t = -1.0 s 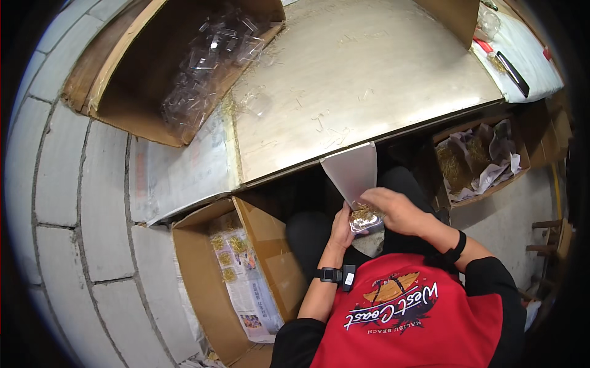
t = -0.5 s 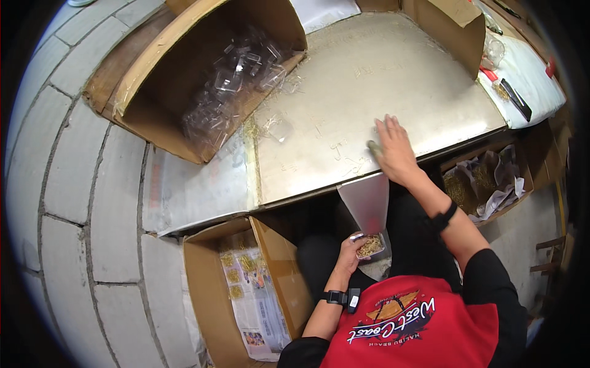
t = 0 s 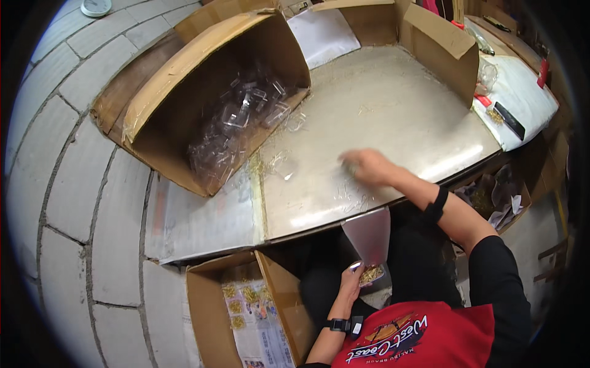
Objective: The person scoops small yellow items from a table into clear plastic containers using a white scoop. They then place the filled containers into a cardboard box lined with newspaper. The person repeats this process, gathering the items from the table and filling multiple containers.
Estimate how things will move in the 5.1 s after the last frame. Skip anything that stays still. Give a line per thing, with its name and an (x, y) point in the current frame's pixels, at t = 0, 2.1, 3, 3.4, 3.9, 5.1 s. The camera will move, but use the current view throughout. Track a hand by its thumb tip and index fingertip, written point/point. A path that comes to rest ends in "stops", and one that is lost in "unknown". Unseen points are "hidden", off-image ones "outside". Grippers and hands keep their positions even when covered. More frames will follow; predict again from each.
clear plastic container: (371, 274) (367, 271) (328, 245) (311, 240) (329, 267) (381, 267)
left hand: (364, 264)/(368, 261) (368, 268)/(369, 258) (317, 238)/(318, 233) (292, 235)/(304, 229) (314, 261)/(324, 255) (369, 254)/(379, 252)
right hand: (350, 162)/(344, 151) (372, 275)/(369, 252) (415, 143)/(411, 125) (375, 86)/(382, 78) (352, 179)/(342, 160) (386, 249)/(371, 240)

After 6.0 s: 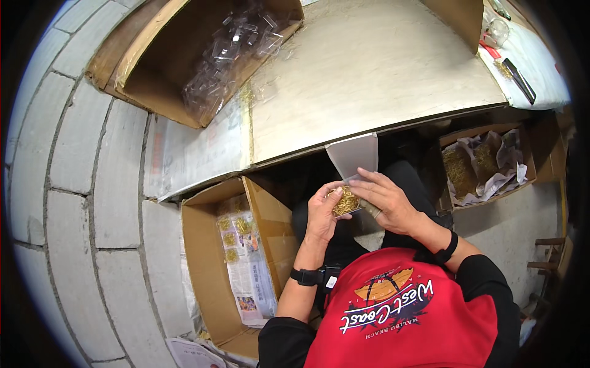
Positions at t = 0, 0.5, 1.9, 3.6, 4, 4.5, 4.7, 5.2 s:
clear plastic container: (346, 201) (263, 192) hidden hidden hidden hidden hidden hidden
left hand: (338, 190)/(343, 183) (232, 190)/(252, 179) (218, 220)/(220, 214) (343, 63)/(337, 51) (330, 100)/(327, 86) (261, 108)/(258, 117) (265, 101)/(263, 108) (265, 92)/(260, 100)
right hand: (363, 206)/(354, 189) (388, 177)/(380, 161) (447, 108)/(446, 94) (348, 61)/(343, 44) (352, 86)/(356, 69) (363, 88)/(362, 67) (361, 86)/(362, 67) (353, 87)/(357, 70)

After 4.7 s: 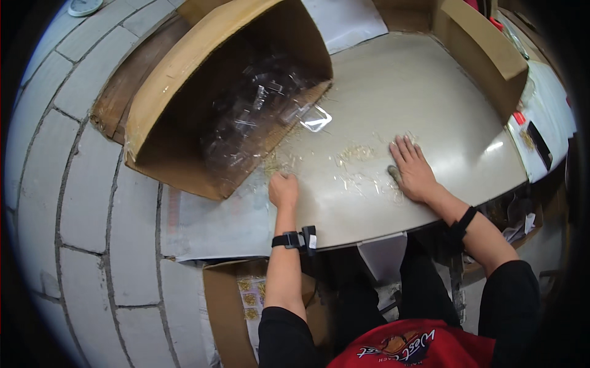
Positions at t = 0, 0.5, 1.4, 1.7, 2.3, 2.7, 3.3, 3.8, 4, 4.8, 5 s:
clear plastic container: (290, 168) (293, 154) (297, 163) (314, 251) (386, 281) (390, 281) (382, 292) (375, 281) (382, 279) (386, 275) (387, 283)
left hand: (290, 173)/(287, 180) (290, 162)/(284, 167) (282, 165)/(276, 162) (318, 247)/(306, 231) (371, 258)/(384, 257) (374, 265)/(387, 264) (372, 274)/(379, 271) (371, 271)/(373, 265) (378, 267)/(382, 263) (373, 264)/(383, 260) (374, 268)/(386, 266)
right hand: (391, 167)/(393, 144) (383, 168)/(388, 146) (376, 165)/(385, 143) (358, 173)/(367, 154) (362, 228)/(359, 208) (410, 267)/(402, 258) (390, 284)/(380, 279) (366, 187)/(362, 166) (397, 222)/(385, 207) (396, 271)/(386, 258) (408, 280)/(399, 272)

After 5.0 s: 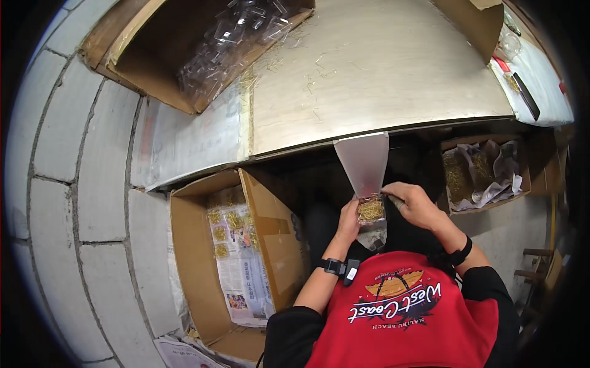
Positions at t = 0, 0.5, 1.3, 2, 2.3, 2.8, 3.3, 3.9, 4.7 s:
clear plastic container: (371, 210) (356, 216) (364, 219) (369, 221) (371, 220) (365, 217) (364, 212) (368, 214) (364, 210)
left hand: (356, 195)/(368, 194) (342, 202)/(355, 200) (352, 205)/(360, 201) (357, 206)/(364, 204) (354, 204)/(367, 204) (352, 203)/(362, 200) (350, 202)/(356, 199) (350, 206)/(362, 197) (352, 204)/(355, 198)
right hand: (395, 200)/(384, 190) (378, 225)/(370, 210) (371, 219)/(369, 201) (369, 201)/(368, 202) (370, 200)/(369, 201) (373, 207)/(372, 202) (382, 194)/(374, 187) (374, 193)/(363, 186) (378, 198)/(379, 198)

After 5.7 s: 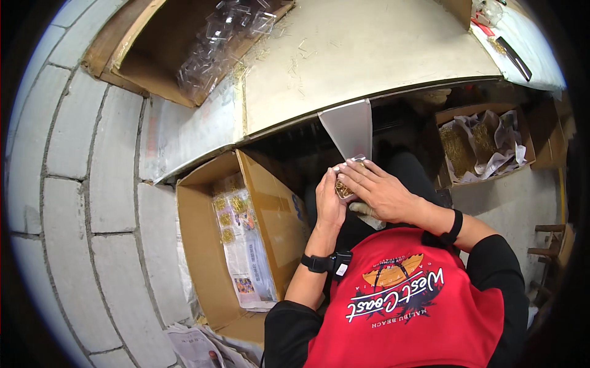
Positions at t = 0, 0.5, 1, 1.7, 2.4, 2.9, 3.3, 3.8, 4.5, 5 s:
clear plastic container: (349, 181) (322, 171) (238, 225) (254, 231) hidden hidden hidden hidden hidden hidden
cardboard box of empty clear containers: (194, 46) (194, 46) (194, 46) (194, 46) (194, 46) (206, 7) (207, 12) (202, 26) (198, 28) (197, 29)
left hand: (327, 167)/(344, 163) (290, 163)/(310, 158) (217, 233)/(222, 227) (242, 237)/(243, 232) (261, 78)/(264, 69) (259, 51)/(257, 45) (258, 48)/(257, 44) (244, 32)/(244, 33) (254, 37)/(254, 36) (255, 80)/(248, 73)
right hand: (355, 207)/(343, 176) (389, 168)/(383, 143) (393, 146)/(377, 120) (335, 112)/(321, 96) (309, 11)/(304, 7) outside outside (283, 23)/(282, 13) (284, 75)/(269, 68) (315, 69)/(302, 60)

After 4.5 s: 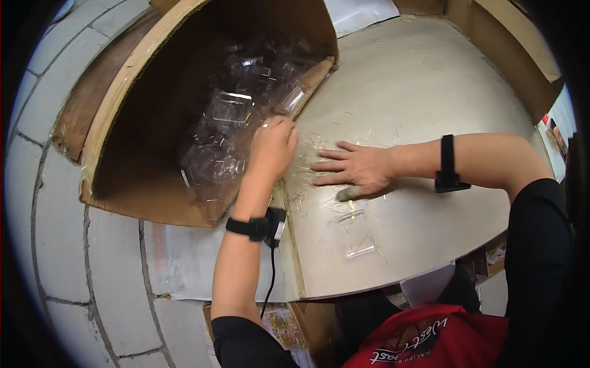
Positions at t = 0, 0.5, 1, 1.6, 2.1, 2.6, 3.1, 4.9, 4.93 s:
clear plastic container: (357, 235) (357, 235) (357, 235) (361, 221) (361, 304) (416, 299) (416, 296) stops
clear plastic container: hidden (272, 188) (285, 228) (283, 261) stops
left hand: (294, 131)/(292, 127) (295, 193)/(281, 179) (315, 226)/(311, 214) (342, 218)/(334, 222) (333, 298)/(342, 286) (397, 283)/(410, 275) (400, 280)/(414, 277) (397, 279)/(406, 274) (398, 279)/(408, 273)
right hand: (341, 199)/(316, 182) (387, 199)/(366, 177) (401, 196)/(388, 168) (386, 193)/(380, 165) (389, 210)/(378, 185) (399, 274)/(396, 254) (457, 237)/(450, 225) (380, 247)/(365, 228) (386, 253)/(373, 235)

